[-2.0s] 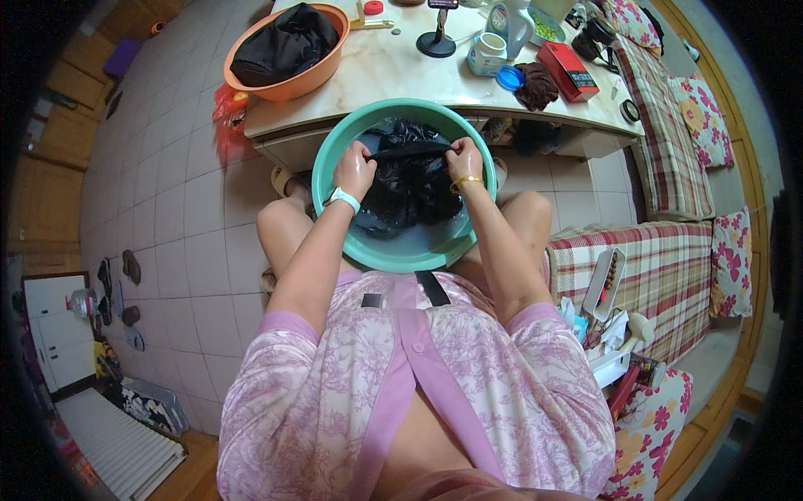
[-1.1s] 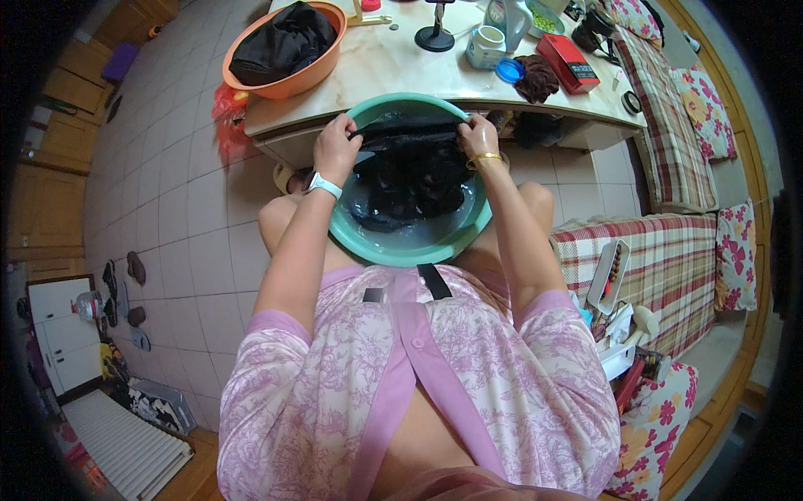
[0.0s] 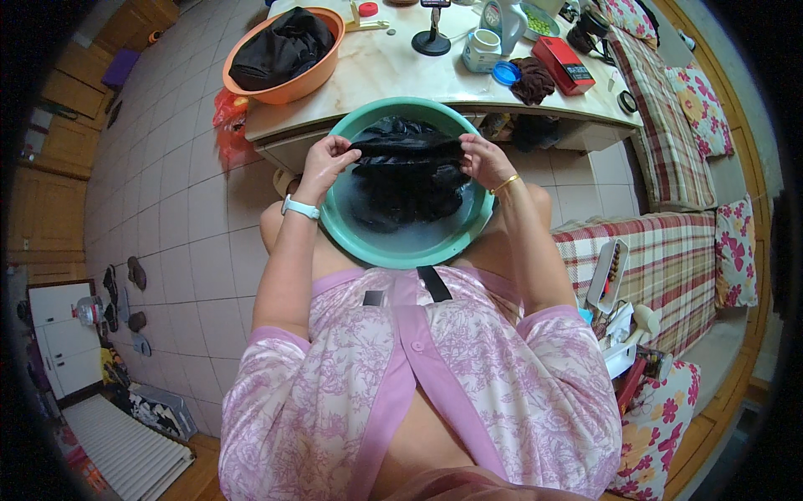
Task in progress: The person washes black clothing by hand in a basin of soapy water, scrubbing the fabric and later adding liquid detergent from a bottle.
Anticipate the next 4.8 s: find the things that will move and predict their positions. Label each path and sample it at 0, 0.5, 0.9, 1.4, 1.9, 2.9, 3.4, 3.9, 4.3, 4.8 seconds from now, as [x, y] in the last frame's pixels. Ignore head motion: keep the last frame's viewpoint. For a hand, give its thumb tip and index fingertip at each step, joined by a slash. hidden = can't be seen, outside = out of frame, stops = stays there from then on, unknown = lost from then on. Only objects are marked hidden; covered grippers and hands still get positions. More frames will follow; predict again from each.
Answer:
wet black garment: [406, 173] [408, 169] [407, 167] [397, 179] [411, 198] [404, 185] [399, 182] [403, 195] [409, 197] [410, 206]
left hand: [359, 152]/[351, 151] [343, 140]/[337, 137] [331, 141]/[335, 136] [358, 166]/[344, 150] [384, 190]/[375, 180] [361, 166]/[353, 157] [382, 196]/[380, 168] [387, 199]/[386, 188] [386, 202]/[388, 185] [382, 204]/[384, 188]
right hand: [463, 146]/[461, 140] [463, 135]/[470, 128] [467, 126]/[461, 120] [396, 149]/[403, 123] [388, 172]/[390, 162] [446, 174]/[449, 163] [412, 206]/[417, 187] [406, 203]/[408, 185] [414, 194]/[406, 173] [426, 168]/[419, 150]

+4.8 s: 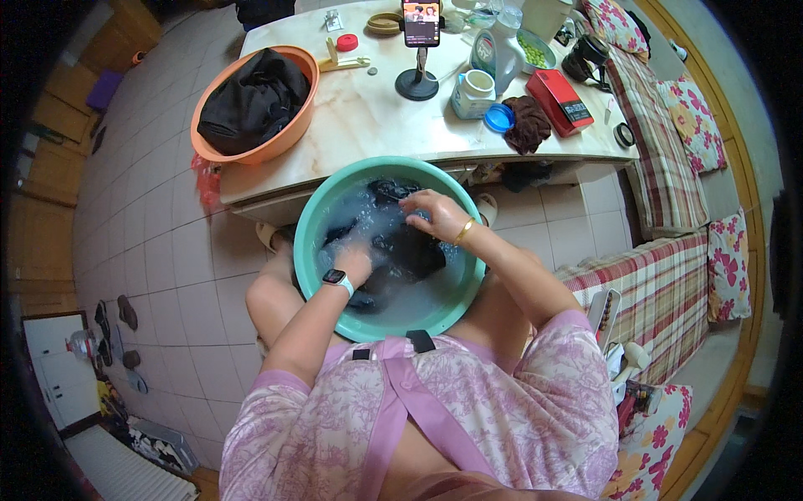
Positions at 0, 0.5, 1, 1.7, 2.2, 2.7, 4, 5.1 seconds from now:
wet black garment: [397, 249] [396, 252] [395, 255] [398, 239] [392, 265] stops
white detergent bottle: [498, 55] [498, 55] [498, 55] [522, 130] [443, 239] [438, 236] [437, 217] [430, 212]
clear plastic bottle cap: [511, 18] [511, 18] [518, 21] [502, 57] [376, 245] [355, 231] [352, 248] [354, 247]
left hand: [367, 252]/[369, 235] [366, 260]/[367, 243] [363, 267]/[365, 251] [369, 256]/[365, 230] [376, 239]/[363, 178] [362, 219]/[354, 205] [363, 244]/[351, 228] [366, 244]/[355, 226]
right hand: [411, 219]/[403, 199] [516, 72]/[535, 75] [510, 62]/[515, 65] [541, 106]/[536, 100] [448, 214]/[445, 198] [442, 213]/[442, 195] [452, 193]/[456, 176] [441, 193]/[444, 174]

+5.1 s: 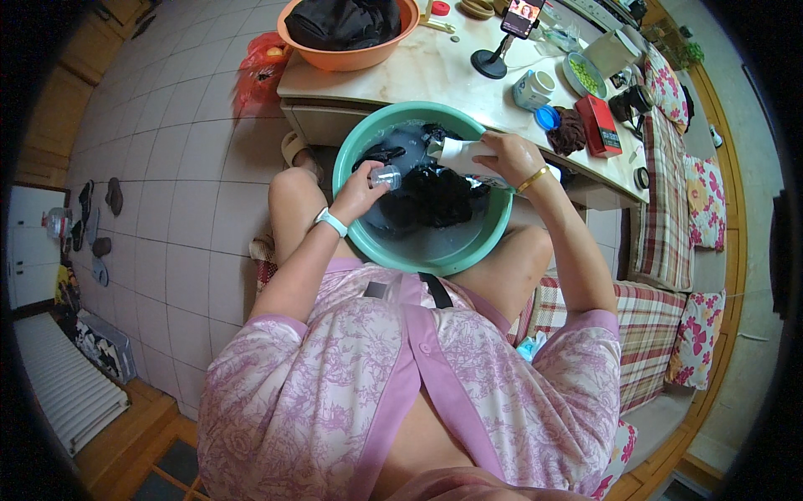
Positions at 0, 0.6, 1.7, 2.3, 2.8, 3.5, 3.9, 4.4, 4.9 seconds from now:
wet black garment: [424, 192] [424, 192] [424, 192] [410, 199] [406, 214] [412, 206] [408, 187] [414, 183] [421, 177]
white detergent bottle: [477, 162] [486, 163] [490, 149] [591, 99] [567, 81] [566, 70] stops
clear plastic bottle cap: [385, 178] [409, 137] [521, 94] [618, 60] [591, 48] stops
left hand: [388, 188]/[381, 169] [402, 143]/[397, 131] [480, 118]/[469, 58] [390, 197]/[383, 178] [370, 204]/[371, 202] [386, 192]/[391, 182] [382, 171]/[387, 160] [378, 172]/[377, 155] [385, 134]/[384, 126]
right hand: [477, 161]/[484, 147] [488, 158]/[499, 151] [493, 152]/[497, 155] [607, 103]/[602, 109] [581, 82]/[577, 87] [566, 101]/[570, 97] [419, 189]/[425, 169] [448, 163]/[455, 151] [460, 150]/[465, 139]

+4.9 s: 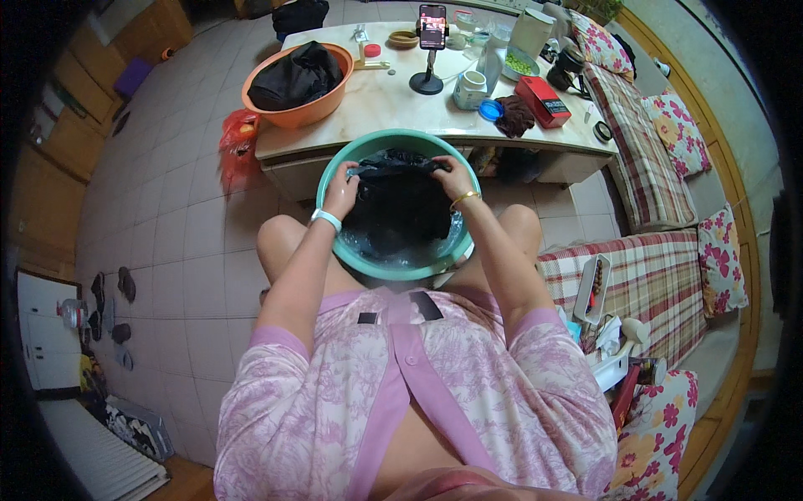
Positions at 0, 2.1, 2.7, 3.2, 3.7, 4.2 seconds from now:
wet black garment: [400, 204] [396, 226] [396, 236] stops
left hand: [359, 176]/[358, 169] [377, 198]/[372, 201] [378, 224]/[377, 211] stops
right hand: [430, 172]/[433, 160] [404, 195]/[414, 190] [400, 223]/[398, 208] stops

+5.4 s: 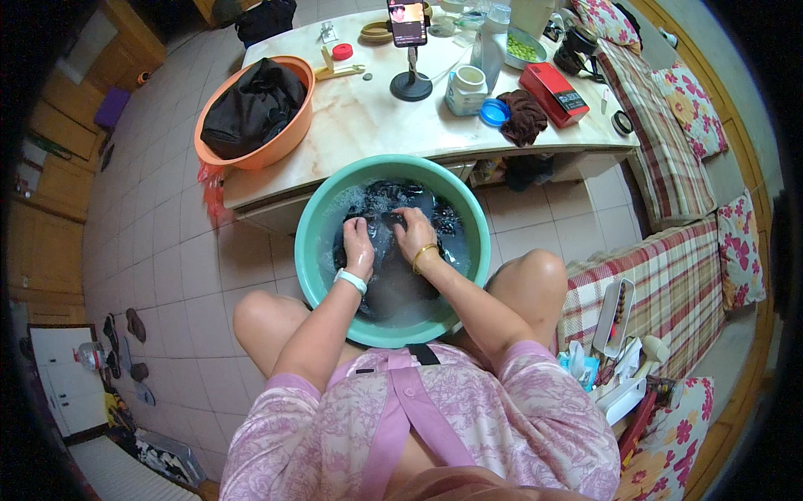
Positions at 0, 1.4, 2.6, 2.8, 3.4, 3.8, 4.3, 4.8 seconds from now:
left hand: [362, 221]/[361, 220] [376, 236]/[365, 228] [358, 221]/[352, 222] [378, 257]/[381, 232] [384, 273]/[384, 260] [377, 269]/[378, 253] [390, 251]/[381, 224] [335, 206]/[335, 196]
right hand: [397, 229]/[399, 214] [399, 235]/[400, 218] [409, 227]/[414, 211] [420, 247]/[409, 233] [424, 253]/[415, 249] [436, 252]/[433, 246] [416, 221]/[417, 214] [425, 203]/[420, 186]

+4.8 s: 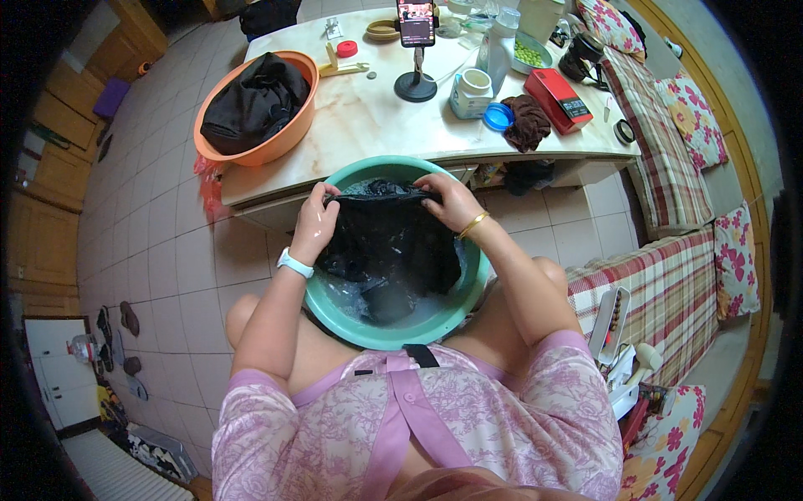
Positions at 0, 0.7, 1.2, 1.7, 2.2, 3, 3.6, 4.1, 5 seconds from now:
wet black garment: [388, 244] [395, 256] [393, 252] [402, 252] [399, 254] [395, 255] stops
left hand: [333, 205]/[334, 195] [378, 253]/[368, 231] [355, 212]/[355, 219] [364, 219]/[378, 218] [367, 219]/[376, 225] [373, 232]/[357, 214] [361, 211]/[380, 215] [363, 225]/[380, 224] [369, 248]/[373, 222]
right hand: [424, 204]/[420, 187] [400, 248]/[396, 226] [386, 233]/[390, 218] [353, 262]/[367, 250] [383, 212]/[403, 213] [398, 233]/[400, 219] [354, 263]/[365, 251] [356, 241]/[371, 239] [400, 242]/[405, 215]

